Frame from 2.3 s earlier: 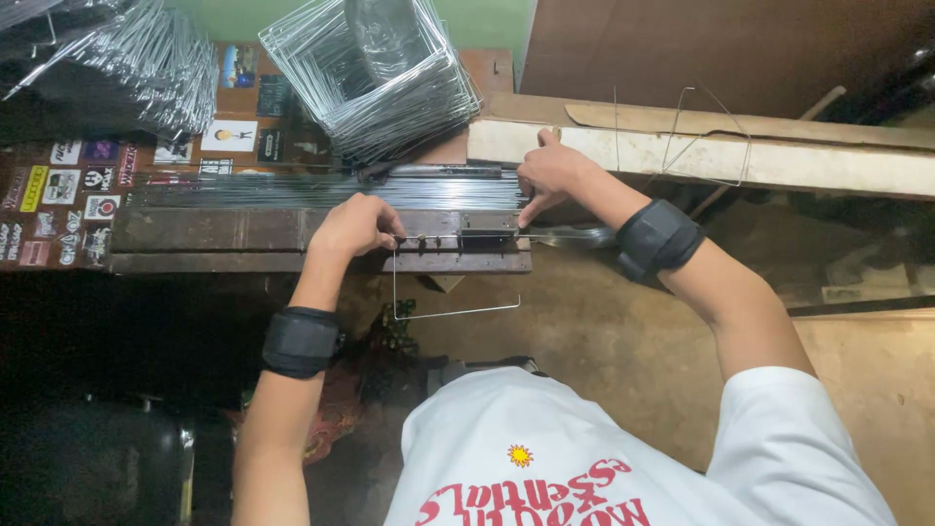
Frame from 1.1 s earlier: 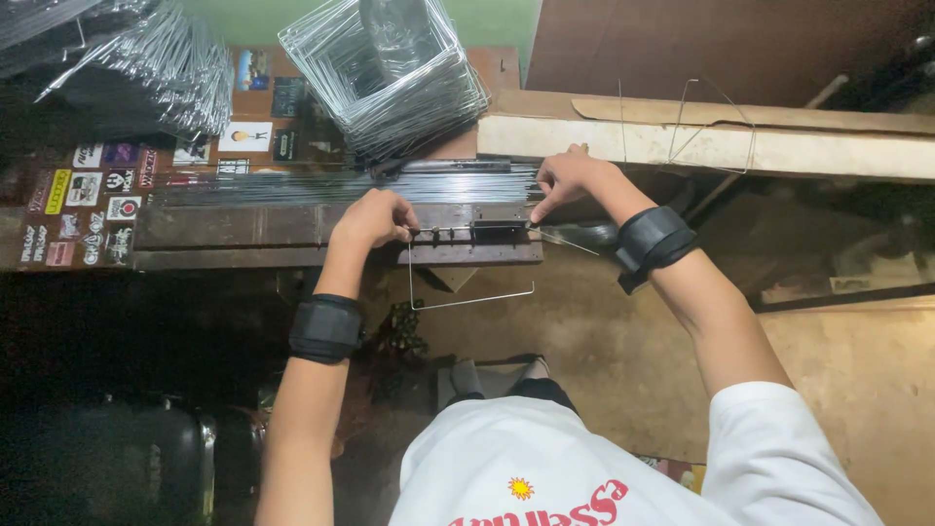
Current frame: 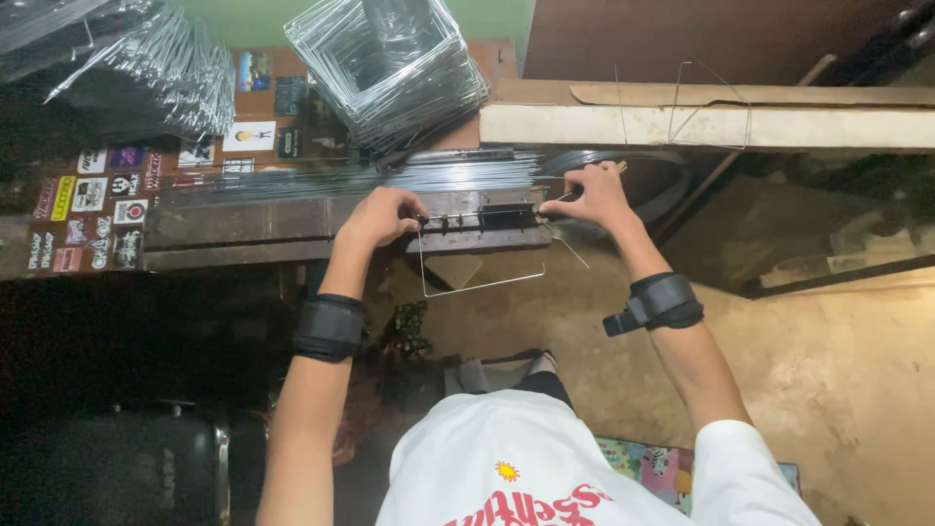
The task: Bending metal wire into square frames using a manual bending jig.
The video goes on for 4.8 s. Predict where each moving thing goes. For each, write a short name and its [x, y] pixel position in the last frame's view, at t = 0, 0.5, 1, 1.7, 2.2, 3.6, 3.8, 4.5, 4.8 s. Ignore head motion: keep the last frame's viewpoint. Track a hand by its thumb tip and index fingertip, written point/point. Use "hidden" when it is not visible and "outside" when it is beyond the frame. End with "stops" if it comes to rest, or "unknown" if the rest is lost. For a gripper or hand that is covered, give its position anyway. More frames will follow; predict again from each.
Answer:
dark metal bending tool: [583, 191] [586, 207] [586, 222] [587, 228] [591, 229] [590, 240] [590, 238] [592, 253] [576, 263]
right hand: [542, 211]/[574, 198] [539, 216]/[578, 212] [540, 219]/[576, 223] [542, 220]/[574, 229] [550, 220]/[576, 231] [563, 230]/[571, 238] [566, 232]/[569, 234] [575, 253]/[573, 252] [554, 272]/[552, 267]

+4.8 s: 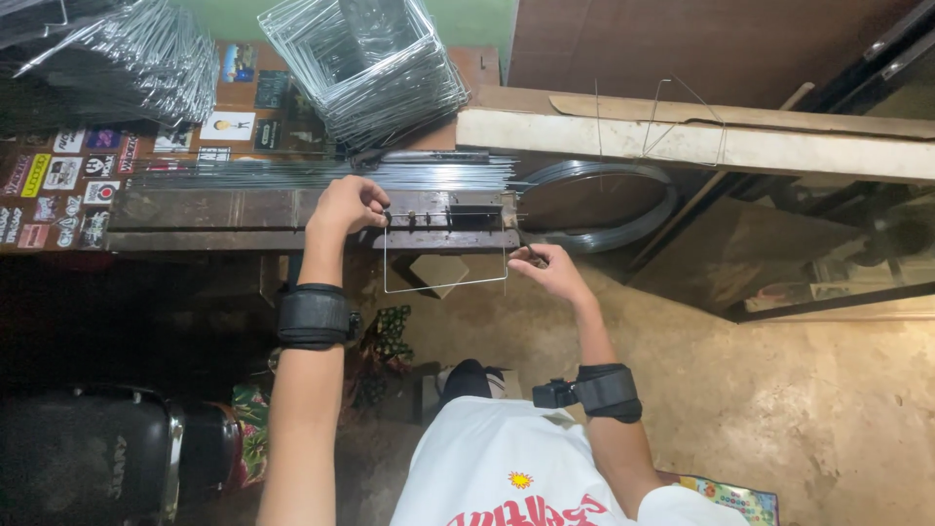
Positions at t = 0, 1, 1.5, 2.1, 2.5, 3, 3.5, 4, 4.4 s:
square wire frame: [446, 251] [455, 244] [454, 262] [458, 265] stops
dark metal bending tool: [535, 257] [540, 221] [498, 204] [494, 203] [509, 207] [547, 214] [541, 183] [514, 157] [492, 155]
left hand: [383, 224]/[383, 203] [416, 222]/[413, 203] [416, 215]/[414, 200] [418, 221]/[415, 205] stops
right hand: [512, 264]/[512, 260] [512, 223]/[514, 219] [482, 207]/[483, 198] [484, 208]/[480, 197] [499, 208]/[494, 196] [534, 212]/[534, 206] [547, 202]/[528, 198] [518, 185]/[514, 187] [498, 194]/[498, 176]

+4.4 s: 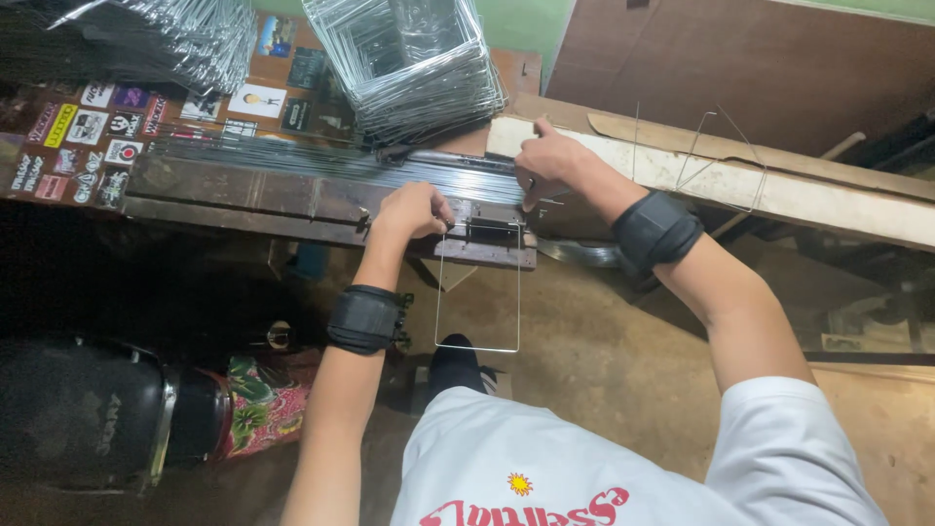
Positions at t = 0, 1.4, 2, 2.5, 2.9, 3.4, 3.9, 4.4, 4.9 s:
dark metal bending tool: [532, 172] [550, 186] [560, 195] [572, 211] [580, 220] [578, 207] [583, 228] [583, 247] [580, 264]
right hand: [532, 213]/[535, 194] [535, 212]/[550, 193] [538, 215]/[560, 199] [540, 223]/[569, 216] [534, 225]/[575, 226] [537, 230]/[575, 220] [539, 232]/[584, 239] [540, 237]/[576, 254] [540, 241]/[570, 267]

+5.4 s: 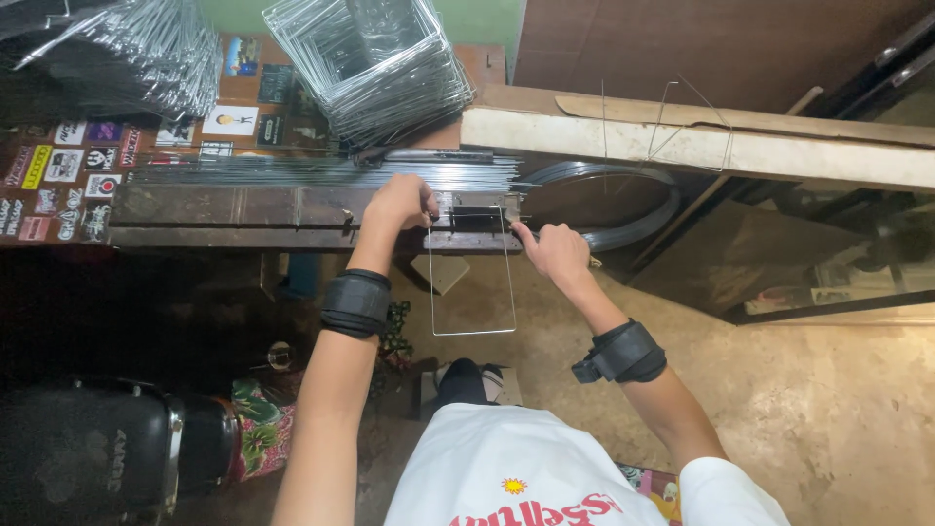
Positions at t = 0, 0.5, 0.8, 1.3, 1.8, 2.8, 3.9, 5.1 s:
square wire frame: [472, 272] [471, 271] [472, 269] [467, 273] [461, 269] [443, 262] [439, 208] [451, 220]
dark metal bending tool: [554, 243] [554, 243] [557, 243] [541, 246] [510, 256] [508, 226] [526, 218] [535, 217]
left hand: [425, 225]/[430, 212] [426, 225]/[430, 211] [429, 226]/[433, 211] [423, 230]/[428, 216] [425, 232]/[422, 211] [406, 192]/[411, 204] [344, 159]/[349, 200] [389, 162]/[387, 186]
right hand: [514, 225]/[547, 248] [519, 228]/[538, 239] [525, 241]/[533, 237] [516, 248]/[517, 247] [491, 270]/[494, 269] [489, 230]/[486, 227] [499, 217]/[494, 210] [508, 222]/[506, 225]

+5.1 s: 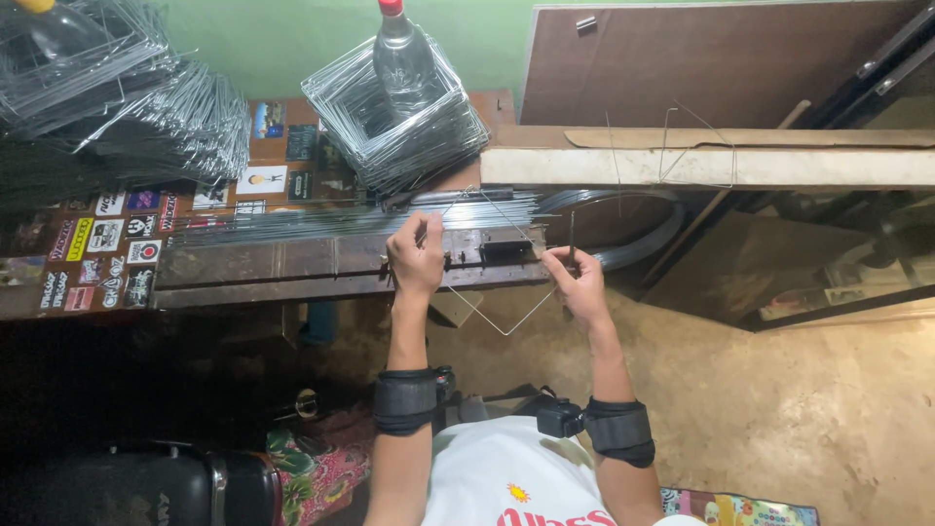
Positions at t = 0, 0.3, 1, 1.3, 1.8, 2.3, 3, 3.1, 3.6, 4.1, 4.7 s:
square wire frame: [494, 260] [492, 261] [471, 225] [481, 252] [483, 260] [482, 265] [482, 270] [480, 272] [479, 267] [467, 235] [478, 263]
dark metal bending tool: [573, 250] [574, 247] [553, 246] [572, 239] [562, 242] [565, 279] [555, 276] [551, 273] [561, 271] [560, 259] [564, 259]
left hand: [435, 212]/[432, 233] [418, 212]/[425, 232] [385, 215]/[401, 227] [406, 215]/[416, 232] [398, 217]/[408, 236] [423, 222]/[428, 238] [430, 223]/[431, 241] [431, 225]/[434, 239] [417, 224]/[423, 244] [385, 221]/[401, 235] [404, 224]/[412, 237]
right hand: [546, 257]/[545, 259] [550, 258]/[549, 250] [528, 260]/[536, 228] [543, 245]/[556, 218] [557, 236]/[567, 260] [530, 251]/[544, 264] [525, 258]/[536, 271] [521, 261]/[533, 274] [531, 260]/[536, 255] [537, 256]/[550, 227] [544, 244]/[540, 234]

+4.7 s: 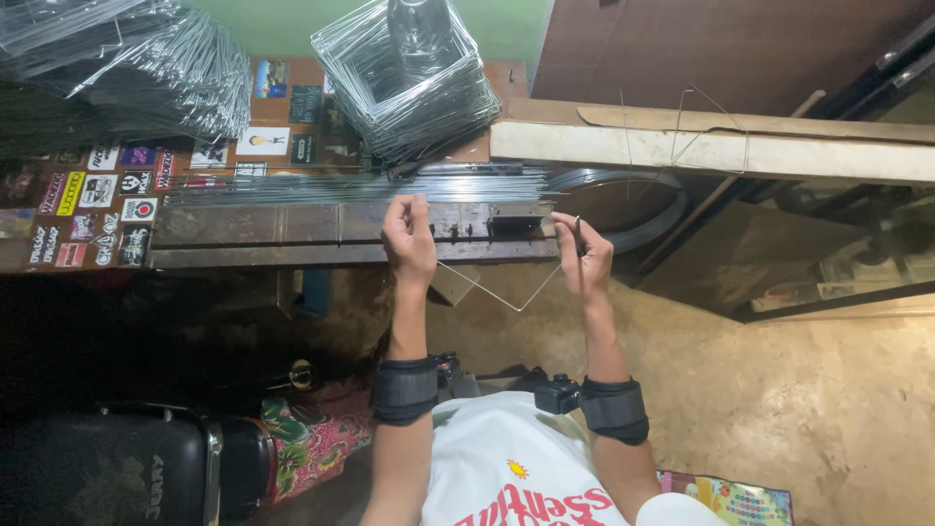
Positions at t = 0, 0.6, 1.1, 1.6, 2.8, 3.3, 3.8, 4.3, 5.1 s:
square wire frame: [492, 241] [497, 243] [495, 233] [474, 183] outside [392, 44] hidden hidden hidden
dark metal bending tool: [580, 241] [573, 245] [579, 237] [560, 235] outside [487, 31] [485, 144] [486, 167] [474, 160]
left hand: [419, 196]/[425, 211] [432, 191]/[431, 208] [428, 193]/[434, 208] [391, 187]/[403, 187] [357, 40]/[332, 10] [361, 108]/[329, 84] [398, 167]/[388, 151] [411, 173]/[407, 155] [412, 177]/[401, 156]
right hand: [560, 225]/[557, 214] [558, 233]/[550, 218] [567, 230]/[568, 210] [538, 231]/[534, 215] outside [475, 38]/[472, 44] [480, 154]/[484, 150] [476, 188]/[482, 175] [485, 165]/[476, 153]

